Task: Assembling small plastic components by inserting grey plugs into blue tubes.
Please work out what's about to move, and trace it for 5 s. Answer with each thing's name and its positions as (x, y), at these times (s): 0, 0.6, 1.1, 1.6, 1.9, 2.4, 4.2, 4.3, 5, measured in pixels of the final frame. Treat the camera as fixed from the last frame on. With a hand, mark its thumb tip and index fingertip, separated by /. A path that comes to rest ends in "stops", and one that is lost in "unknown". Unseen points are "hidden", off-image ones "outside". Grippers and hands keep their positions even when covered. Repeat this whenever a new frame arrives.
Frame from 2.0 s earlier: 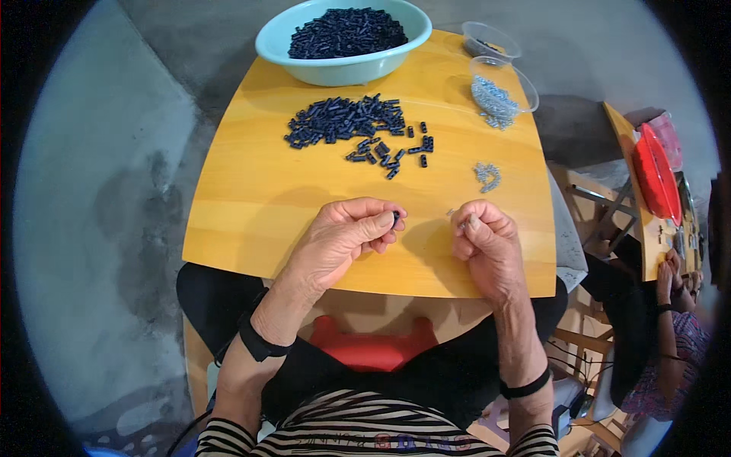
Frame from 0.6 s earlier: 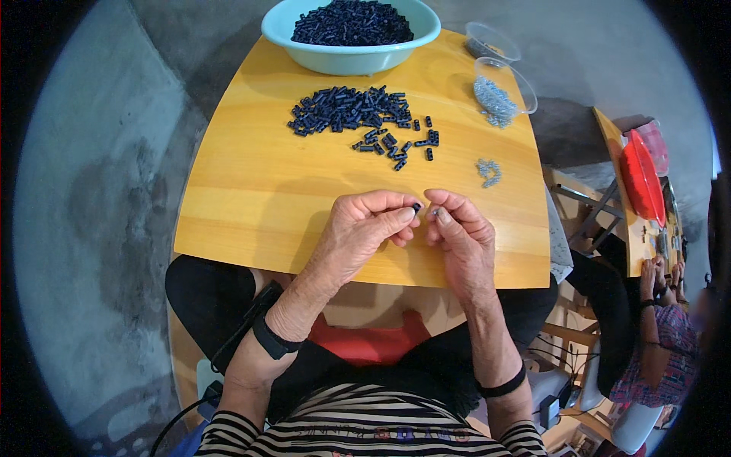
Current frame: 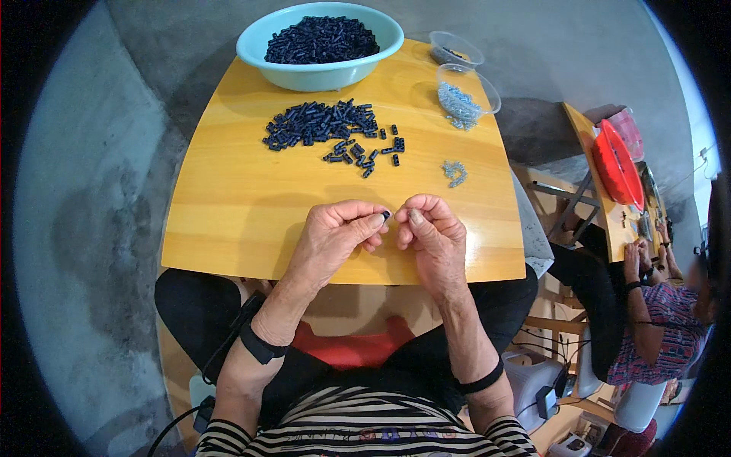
small grey plug: (404, 216) (400, 218) (396, 220) hidden hidden hidden (394, 214) (393, 215) (384, 212)
dark blue plastic tube: (335, 159) (335, 159) (335, 159) (335, 159) (335, 159) (335, 159) (333, 152) (329, 155) (378, 113)
right hand: (416, 211)/(409, 204) (407, 218)/(406, 206) (403, 222)/(403, 214) (388, 225)/(386, 213) (390, 226)/(387, 210) (395, 229)/(397, 214) (354, 153)/(353, 148) (347, 155)/(346, 148) (398, 108)/(392, 116)

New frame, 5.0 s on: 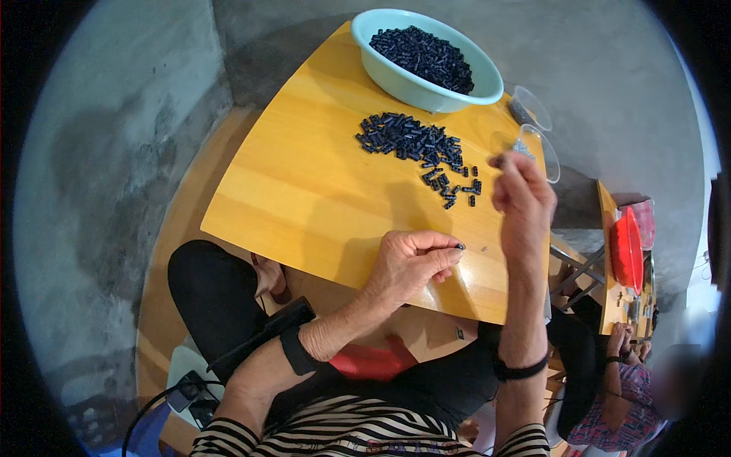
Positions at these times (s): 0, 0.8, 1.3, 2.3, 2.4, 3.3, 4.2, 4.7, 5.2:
dark blue plastic tube: (458, 247) (473, 263) (473, 266) (473, 266) (472, 266) (467, 260) (471, 266) (473, 266) (464, 259)
small grey plug: (463, 247) (476, 263) hidden hidden hidden hidden hidden hidden hidden
dark blue plastic tube: (498, 162) (495, 260) (486, 262) (484, 263) (484, 264) (477, 261) (483, 267) (488, 265) (474, 260)
left hand: (456, 253)/(460, 249) (470, 270)/(470, 265) (470, 271)/(473, 268) (471, 271)/(472, 266) (470, 270)/(471, 267) (466, 263)/(467, 264) (466, 268)/(468, 267) (471, 272)/(474, 264) (463, 266)/(464, 263)
right hand: (506, 161)/(497, 165) (496, 256)/(485, 246) (489, 257)/(479, 248) (487, 257)/(474, 252) (488, 259)/(475, 252) (477, 256)/(465, 250) (477, 250)/(466, 244) (482, 244)/(468, 239) (467, 246)/(460, 239)

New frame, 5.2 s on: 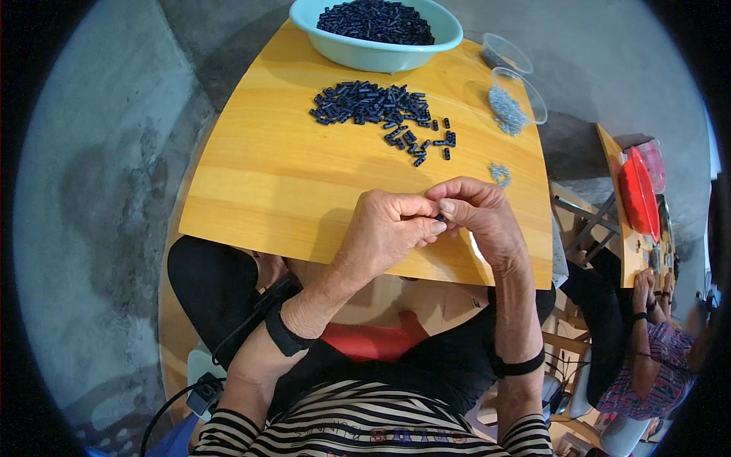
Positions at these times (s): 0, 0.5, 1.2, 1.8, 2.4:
left hand: (440, 226)/(441, 223) (431, 227)/(429, 219) (429, 229)/(421, 223) (428, 235)/(429, 226) (423, 232)/(423, 228)
right hand: (439, 203)/(433, 197) (431, 219)/(429, 209) (430, 220)/(429, 211) (442, 127)/(405, 138) (428, 138)/(386, 155)

